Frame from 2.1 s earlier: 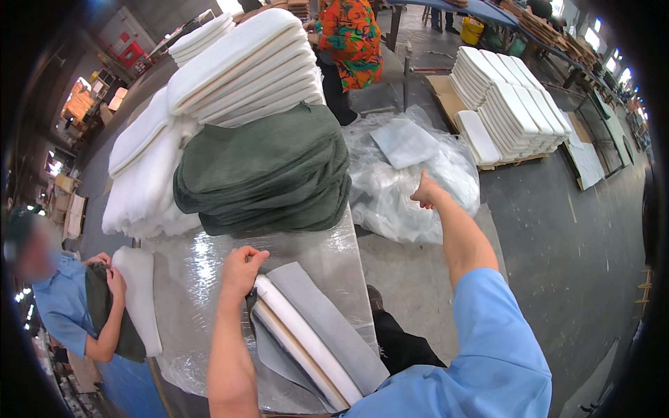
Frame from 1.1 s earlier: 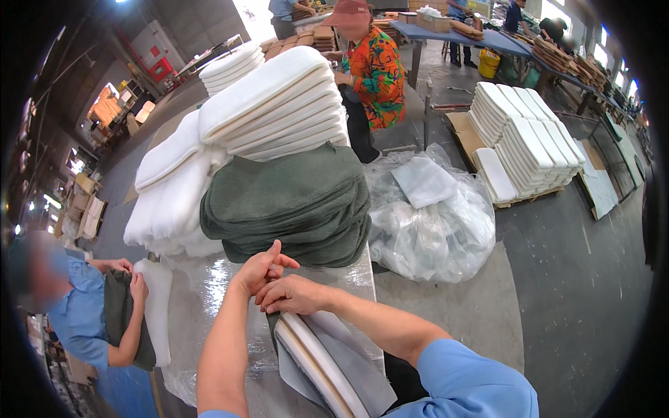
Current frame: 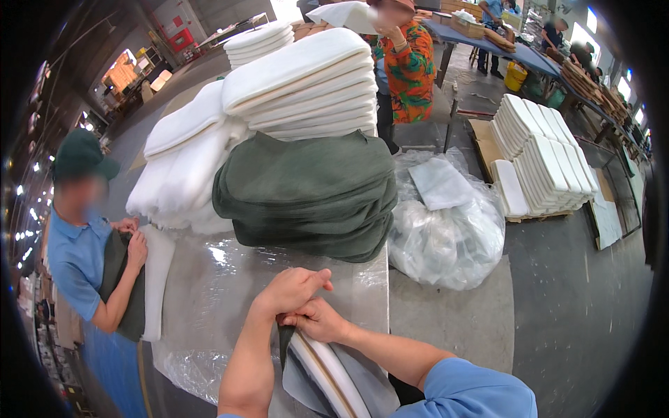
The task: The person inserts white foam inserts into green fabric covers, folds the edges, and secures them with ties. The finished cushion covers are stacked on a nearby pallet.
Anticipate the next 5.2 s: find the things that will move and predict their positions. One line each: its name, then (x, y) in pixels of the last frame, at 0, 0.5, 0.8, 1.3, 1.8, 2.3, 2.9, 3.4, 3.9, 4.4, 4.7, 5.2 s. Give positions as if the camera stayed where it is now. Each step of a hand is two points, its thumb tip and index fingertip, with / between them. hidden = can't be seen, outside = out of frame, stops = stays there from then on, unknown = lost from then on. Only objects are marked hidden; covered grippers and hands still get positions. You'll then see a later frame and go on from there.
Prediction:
green cushion cover with foam insert: (331, 374) (324, 378) (320, 379) (318, 369) (323, 360) (330, 358) (326, 376) (317, 368) (308, 368) (297, 376) (301, 371) (289, 366)
left hand: (327, 273)/(326, 288) (313, 263)/(319, 287) (282, 249)/(313, 276) (241, 238)/(286, 242) (270, 317)/(277, 309) (283, 321)/(276, 308) (254, 319)/(233, 296) (284, 351)/(253, 333) (308, 378)/(289, 364) (261, 394)/(282, 381) (282, 385)/(276, 380) (270, 384)/(288, 376)
right hand: (283, 322)/(281, 322) (280, 324)/(279, 323) (282, 326)/(278, 325) (291, 314)/(271, 294) (293, 277)/(284, 276) (261, 285)/(258, 294) (269, 334)/(245, 308) (303, 291)/(296, 292) (353, 327)/(352, 330) (336, 404)/(328, 404) (388, 369)/(379, 369) (391, 337)/(382, 340)

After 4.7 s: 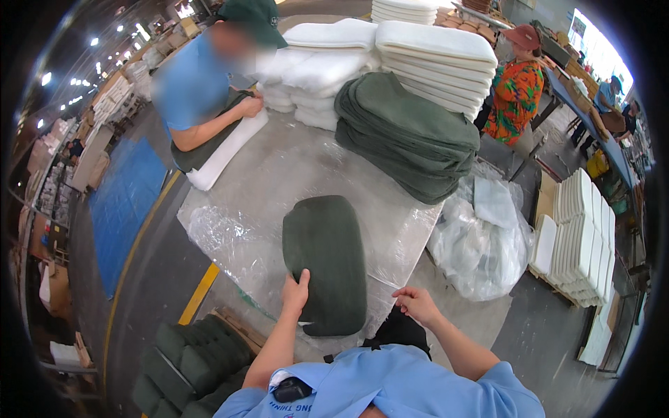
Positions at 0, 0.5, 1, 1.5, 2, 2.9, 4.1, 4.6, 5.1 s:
green cushion cover with foam insert: (325, 265) (320, 255) (369, 266) (385, 269) (375, 276) (365, 272) (352, 217) (363, 269) (391, 284)
left hand: (304, 268)/(296, 265) (297, 259)/(311, 265) (345, 267)/(351, 279) (351, 261)/(343, 271) (338, 272)/(333, 284) (310, 316)/(298, 313) (337, 239)/(351, 241) (344, 250)/(352, 254) (371, 281)/(363, 290)
right hand: (397, 299)/(390, 297) (415, 272)/(407, 271) (436, 203)/(424, 211) (416, 212)/(417, 220) (378, 224)/(377, 225) (385, 212)/(378, 213) (362, 208)/(362, 203) (398, 219)/(400, 234) (368, 224)/(373, 215)

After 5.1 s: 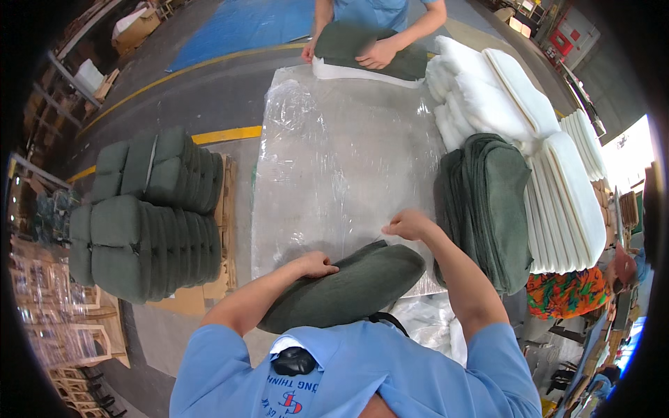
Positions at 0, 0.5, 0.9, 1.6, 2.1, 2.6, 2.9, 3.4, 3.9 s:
green cushion cover with foam insert: (347, 289) (345, 295) (344, 297) (333, 293) (336, 286) (294, 310) (240, 339) (145, 314) (80, 257)
left hand: (338, 271)/(327, 269) (330, 271)/(317, 266) (324, 260)/(315, 263) (298, 304)/(276, 288) (286, 278)/(263, 282) (226, 289)/(235, 300) (176, 317)/(185, 328) (97, 317)/(102, 303) (86, 295)/(93, 281)
right hand: (385, 235)/(396, 233) (367, 252)/(374, 247) (349, 258)/(350, 254) (392, 256)/(403, 241) (390, 236)/(386, 243) (365, 277)/(355, 282) (301, 307)/(295, 311) (199, 286)/(200, 285) (111, 271)/(110, 269)

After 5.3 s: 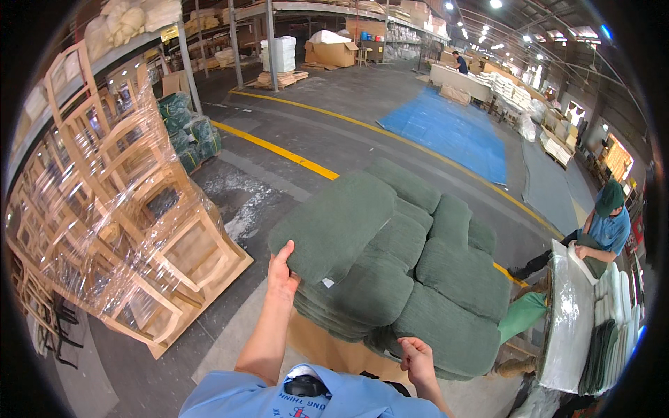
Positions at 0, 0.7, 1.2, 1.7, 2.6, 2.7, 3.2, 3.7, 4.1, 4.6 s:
green cushion cover with foam insert: (334, 226) (341, 235) (543, 296) (543, 296) (543, 296) (543, 296) (543, 296) hidden hidden hidden
left hand: (290, 241)/(291, 236) (283, 253)/(280, 252) (367, 363)/(362, 356) (490, 410)/(489, 410) (560, 397)/(557, 398) (561, 399)/(558, 400) (579, 381)/(576, 379) (578, 357)/(576, 357) (603, 339)/(601, 338) (626, 322)/(620, 323)
right hand: (405, 342)/(400, 344) (413, 374)/(409, 376) outside outside outside outside (573, 392)/(572, 391) (565, 397)/(559, 402) unknown

